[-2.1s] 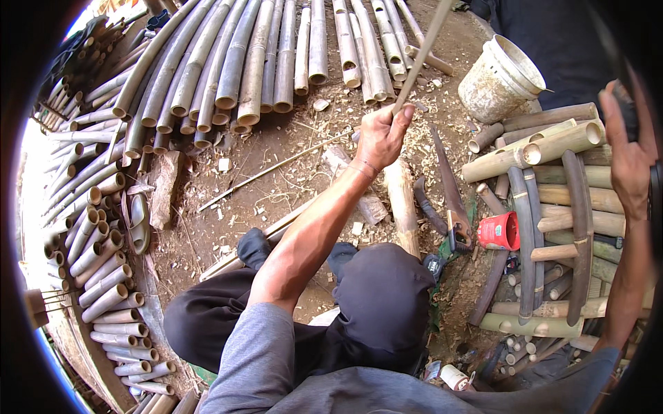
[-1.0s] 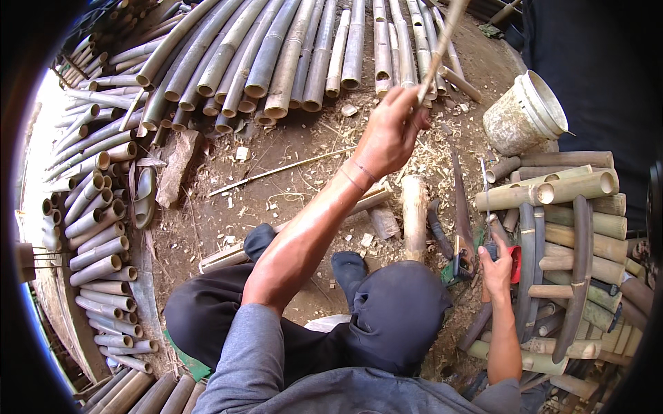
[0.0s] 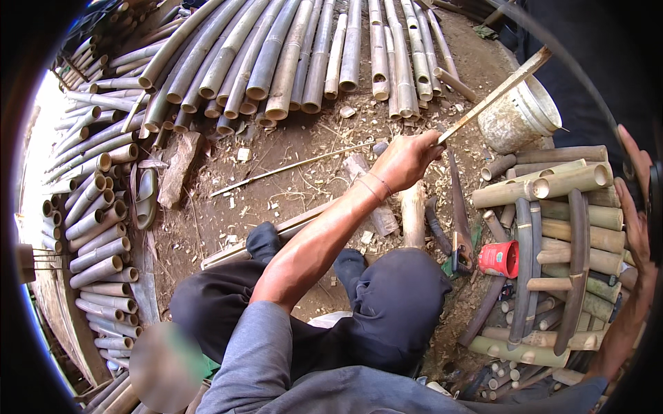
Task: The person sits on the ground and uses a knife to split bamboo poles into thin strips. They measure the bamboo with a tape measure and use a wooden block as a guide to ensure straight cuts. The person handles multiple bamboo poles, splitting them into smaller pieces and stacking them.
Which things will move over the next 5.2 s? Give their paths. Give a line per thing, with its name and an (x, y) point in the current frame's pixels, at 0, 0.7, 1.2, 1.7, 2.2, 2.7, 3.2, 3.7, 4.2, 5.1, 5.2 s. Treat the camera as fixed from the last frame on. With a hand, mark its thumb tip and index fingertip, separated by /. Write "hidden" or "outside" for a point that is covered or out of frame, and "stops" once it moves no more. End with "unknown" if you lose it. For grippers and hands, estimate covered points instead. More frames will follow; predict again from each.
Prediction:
slotted brown bamboo tube: (292, 225) (292, 225) (292, 225) (292, 225) (292, 225) (292, 225) (292, 225) (292, 225) (292, 225) (278, 165) (287, 140)
thin bamboo strip: (454, 128) (440, 135) (440, 137) (469, 122) (474, 132) (473, 134) (474, 133) (461, 122) (471, 124) (384, 115) (455, 99)
black-handled machete: (590, 88) (553, 108) (607, 116) (413, 253) (400, 218) (396, 220) (398, 224) (387, 210) (389, 220) (448, 299) (448, 299)
hand saw: (460, 212) (460, 212) (460, 212) (460, 212) (460, 212) (460, 212) (460, 212) (460, 212) (460, 212) (460, 212) (473, 222)
left hand: (438, 150)/(431, 146) (429, 157)/(424, 153) (428, 158)/(426, 152) (464, 138)/(451, 130) (462, 142)/(447, 138) (461, 141)/(445, 138) (461, 138)/(445, 136) (460, 138)/(445, 135) (462, 141)/(448, 133) (240, 144)/(241, 143) (267, 115)/(250, 118)
right hand: (619, 176)/(637, 118) (589, 202)/(595, 156) (593, 200)/(604, 154) (430, 286)/(435, 275) (397, 219)/(403, 217) (393, 220)/(401, 219) (394, 227)/(403, 226) (381, 230)/(381, 210) (389, 234)/(395, 214) (448, 299)/(468, 286) (457, 279)/(472, 258)

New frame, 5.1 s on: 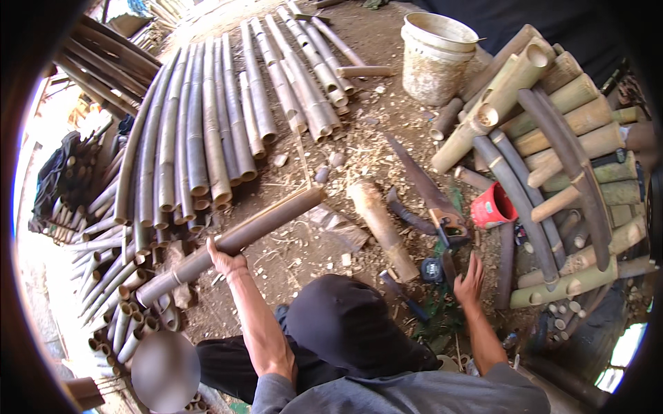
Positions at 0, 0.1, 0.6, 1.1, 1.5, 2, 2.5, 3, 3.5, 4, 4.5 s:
slotted brown bamboo tube: (236, 241) (221, 225) (204, 191) (219, 198) (231, 191) (233, 190) (230, 196) (219, 202) (212, 203) (209, 165) (287, 262)
thin bamboo strip: (301, 150) (345, 97) (369, 147) (364, 139) (361, 136) (360, 134) (358, 136) (352, 139) (359, 159) stops
hand saw: (430, 191) (439, 193) (445, 222) (367, 237) (317, 199) (319, 200) (326, 209) (355, 241) (353, 239) (441, 191) (446, 197)
left hand: (206, 237)/(210, 235) (205, 211)/(201, 215) (241, 183)/(222, 184) (254, 190)/(245, 191) (258, 188)/(252, 188) (257, 188)/(251, 187) (254, 192)/(247, 191) (247, 194)/(240, 198) (245, 193)/(238, 197) (223, 167)/(199, 151) (290, 285)/(282, 262)
right hand: (461, 275)/(474, 253) (461, 252)/(463, 225) (476, 282)/(483, 261) (426, 306)/(422, 280) (354, 248)/(350, 221) (354, 250)/(352, 222) (365, 258)/(362, 233) (399, 295)/(395, 268) (399, 293)/(395, 268) (462, 247)/(465, 227) (462, 253)/(469, 232)

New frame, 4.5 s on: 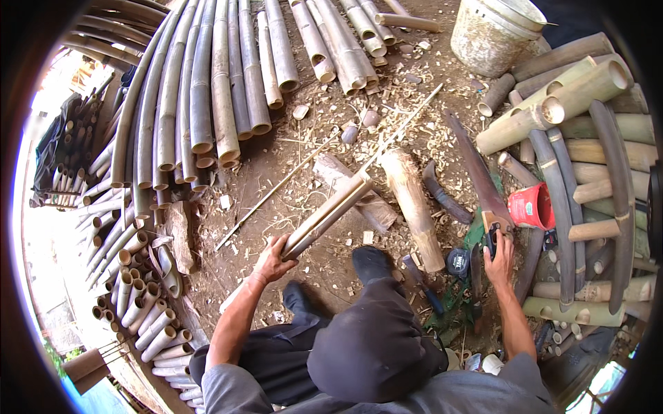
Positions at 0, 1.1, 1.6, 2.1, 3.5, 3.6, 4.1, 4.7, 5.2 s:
slotted brown bamboo tube: (295, 243) (286, 252) stops
thin bamboo strip: (400, 128) (326, 194) (268, 209) (275, 214) (290, 136) (313, 138) (413, 139) (425, 147) (426, 155)
black-handled machete: (477, 277) (477, 277) (476, 276) (408, 234) (443, 208) (441, 206) (603, 152) hidden (519, 166)
left hand: (296, 263)/(289, 235) (339, 198)/(343, 199) (285, 198)/(279, 197) (300, 207)/(295, 206) (318, 175)/(321, 165) (327, 178)/(331, 169) (377, 184)/(373, 182) (382, 188)/(380, 185) (378, 193)/(380, 190)
right hand: (486, 248)/(498, 228) (394, 280)/(409, 257) (471, 316)/(483, 307) (417, 276)/(427, 265) (443, 265)/(447, 258) (443, 265)/(447, 258) (544, 279)/(588, 241) (582, 281)/(598, 254) (557, 281)/(580, 254)

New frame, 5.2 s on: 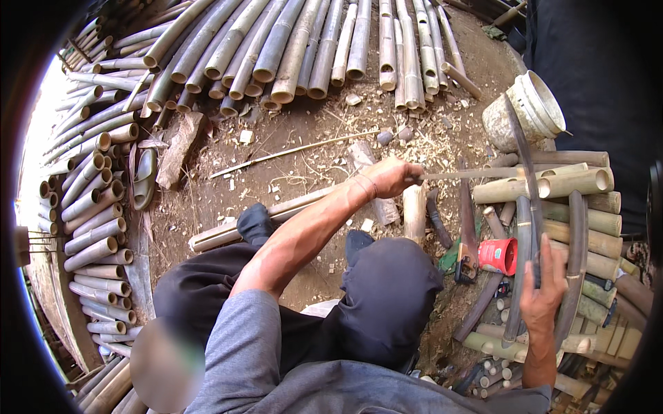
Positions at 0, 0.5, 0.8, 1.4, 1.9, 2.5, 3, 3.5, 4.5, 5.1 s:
slotted brown bamboo tube: (282, 210) (282, 210) (277, 207) (256, 117) (336, 93) (328, 117) (324, 126) (317, 128) (276, 120) (365, 112)
thin bamboo strip: (451, 175) (420, 160) (387, 184) (458, 135) (460, 168) (448, 166) (442, 160) (437, 160) (418, 148) (418, 148)
black-handled machete: (530, 186) (507, 265) (432, 298) (428, 303) (428, 303) (428, 303) (428, 303) (428, 303) hidden hidden
hand saw: (467, 223) (467, 223) (467, 223) (462, 219) (480, 260) (406, 202) (404, 219) (405, 217) (467, 201) (484, 212)
left hand: (414, 182)/(416, 181) (360, 168)/(347, 148) (255, 203)/(266, 204) (279, 107)/(247, 94) (371, 121)/(358, 104) (363, 130)/(338, 101) (358, 131)/(338, 112) (353, 133)/(333, 112) (278, 92)/(275, 90) (378, 91)/(361, 88)
right hand: (540, 264)/(559, 238) (489, 282)/(510, 266) (418, 330)/(434, 321) (447, 279)/(459, 254) (445, 323)/(461, 304) (398, 268)/(410, 244) (405, 300)/(414, 275) (404, 296)/(415, 270) (452, 253)/(470, 237) (401, 241)/(416, 204)

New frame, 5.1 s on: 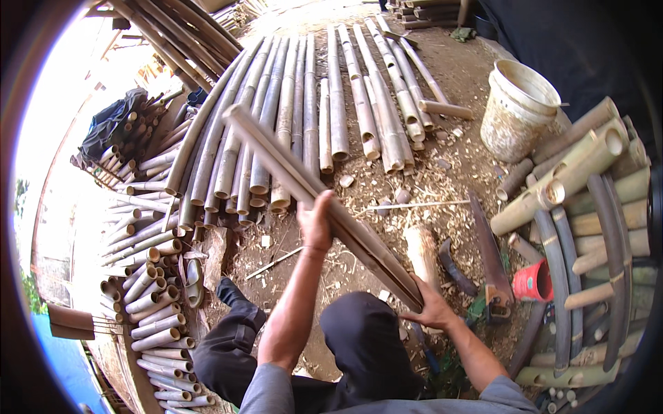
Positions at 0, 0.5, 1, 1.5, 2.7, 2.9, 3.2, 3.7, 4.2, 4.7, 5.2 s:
slotted brown bamboo tube: (329, 212) (374, 128) (380, 114) stops
short split bamboo piece: hidden hidden hidden (202, 134) (202, 134) (202, 134) (202, 133) (193, 148) (194, 161) (255, 152) (281, 158)
long bamboo slat: hidden (131, 181) (131, 181) (131, 181) (131, 181) (131, 181) (131, 181) (131, 181) (131, 181) (162, 165) (138, 165)
left hand: (328, 192)/(320, 190) (300, 219)/(294, 214) (201, 244)/(195, 244) (181, 216)/(175, 220) (197, 149)/(198, 150) (198, 143)/(196, 148) (196, 145)/(195, 149) (182, 153)/(186, 155) (180, 216)/(191, 211) (186, 225)/(181, 227) (159, 225)/(160, 226)
right hand: (401, 314)/(416, 273) (382, 175)/(396, 155) (283, 176)/(283, 152) (262, 199)/(274, 175) (259, 208)/(279, 178) (257, 209)/(278, 179) (257, 208)/(278, 178) (261, 208)/(280, 177) (196, 163)/(207, 173) (241, 197)/(250, 173) (266, 207)/(276, 183)

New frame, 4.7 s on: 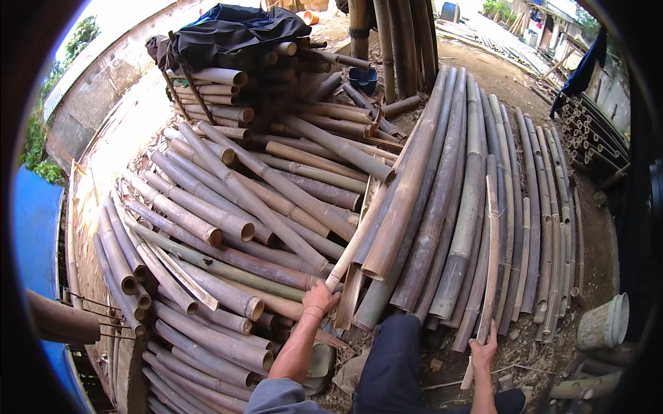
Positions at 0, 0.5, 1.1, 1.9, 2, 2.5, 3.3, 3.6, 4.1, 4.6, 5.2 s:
short split bamboo piece: (490, 279) (489, 285) (489, 285) (498, 311) stops
long bamboo slat: (373, 210) (368, 212) (420, 220) (556, 312) (553, 317) (544, 398) (501, 382) (482, 396) outside outside outside
left hand: (339, 296)/(321, 287) (325, 307)/(325, 310) (355, 370)/(346, 365) outside outside outside outside outside outside outside outside
right hand: (474, 340)/(494, 319) (465, 339)/(486, 322) (474, 337)/(496, 324) (594, 313)/(574, 296) (594, 313)/(574, 297) (525, 377)/(518, 376) outside/(519, 407) outside outside outside outside

